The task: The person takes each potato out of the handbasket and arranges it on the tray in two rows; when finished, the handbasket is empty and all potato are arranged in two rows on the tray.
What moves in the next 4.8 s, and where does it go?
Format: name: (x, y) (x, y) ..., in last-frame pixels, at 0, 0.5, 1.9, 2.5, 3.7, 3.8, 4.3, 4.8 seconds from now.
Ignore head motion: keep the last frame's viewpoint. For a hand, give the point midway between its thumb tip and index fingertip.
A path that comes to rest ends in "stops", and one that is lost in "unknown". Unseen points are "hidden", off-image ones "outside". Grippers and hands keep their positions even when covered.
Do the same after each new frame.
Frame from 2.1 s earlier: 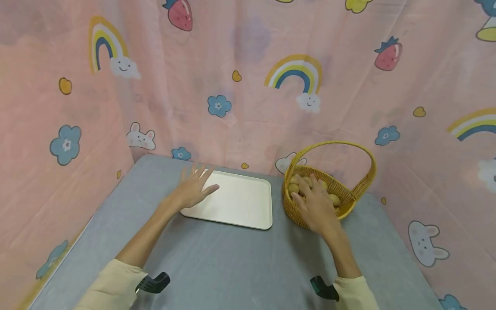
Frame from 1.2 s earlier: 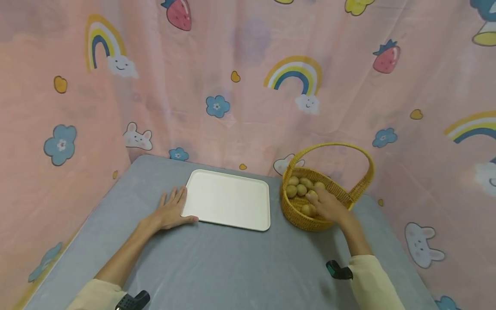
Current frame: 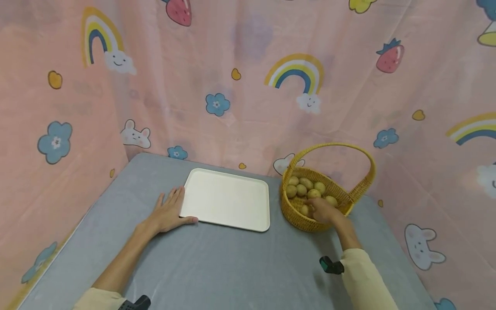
long yellow potato: (306, 210) (308, 205) (251, 182) (228, 175) (201, 179) stops
right hand: (314, 208) (315, 205) (255, 180) (234, 171) (212, 172) (211, 173) (214, 172) (230, 164)

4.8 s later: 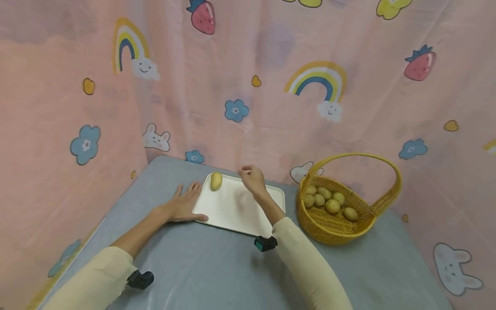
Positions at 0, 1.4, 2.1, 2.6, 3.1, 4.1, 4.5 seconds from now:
small yellow potato: (350, 214) (350, 214) (347, 213) (345, 213) (342, 196) (272, 183) (251, 181)
right hand: (247, 170) (345, 182) unknown

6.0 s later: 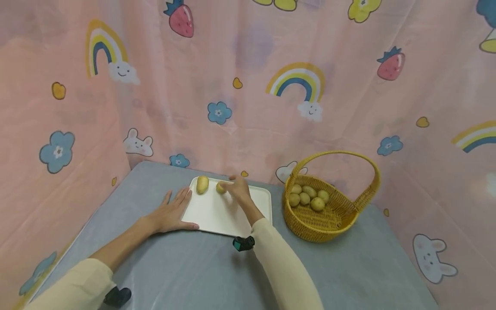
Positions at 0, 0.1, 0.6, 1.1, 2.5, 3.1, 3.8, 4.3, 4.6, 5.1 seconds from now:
round yellow potato: (318, 204) (318, 204) (318, 204) (318, 204) (315, 204) (312, 189) (265, 193) (244, 190) stops
right hand: (233, 181) (234, 182) (257, 183) (311, 176) (323, 200) (319, 187) (273, 189) (252, 187) stops

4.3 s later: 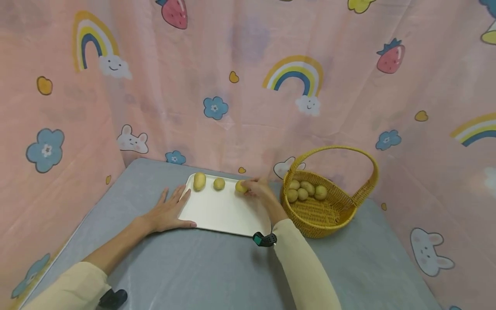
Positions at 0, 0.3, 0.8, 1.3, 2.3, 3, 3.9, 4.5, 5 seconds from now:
right hand: (250, 183) (248, 182) (248, 182) (250, 181) (246, 184) (257, 185) (316, 186) (313, 199) (311, 191)

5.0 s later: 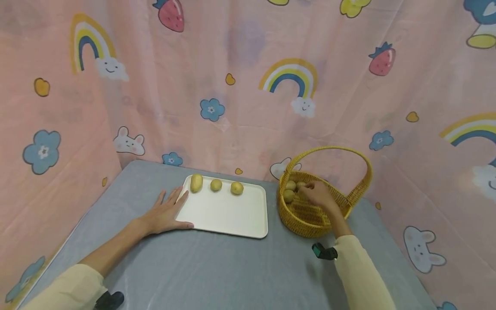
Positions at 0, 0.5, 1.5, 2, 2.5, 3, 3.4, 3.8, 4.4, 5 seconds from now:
round brownish-yellow potato: (301, 190) (298, 191) (253, 191) (256, 191) stops
right hand: (307, 191) (295, 195) (263, 188) (265, 186) (264, 184) (272, 183) (301, 174) (299, 185) (296, 193) (296, 194)

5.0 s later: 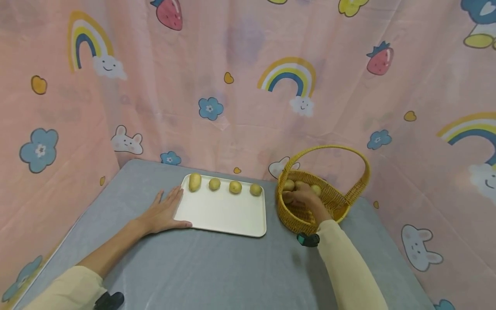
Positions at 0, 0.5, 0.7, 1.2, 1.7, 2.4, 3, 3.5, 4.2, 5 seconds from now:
oval yellow potato: (288, 197) (299, 181) (304, 174) (237, 182) (193, 207) (188, 211) stops
right hand: (294, 193) (305, 180) (306, 171) (241, 180) (201, 202) (197, 208) (197, 208) (197, 206) (226, 194) (318, 166)

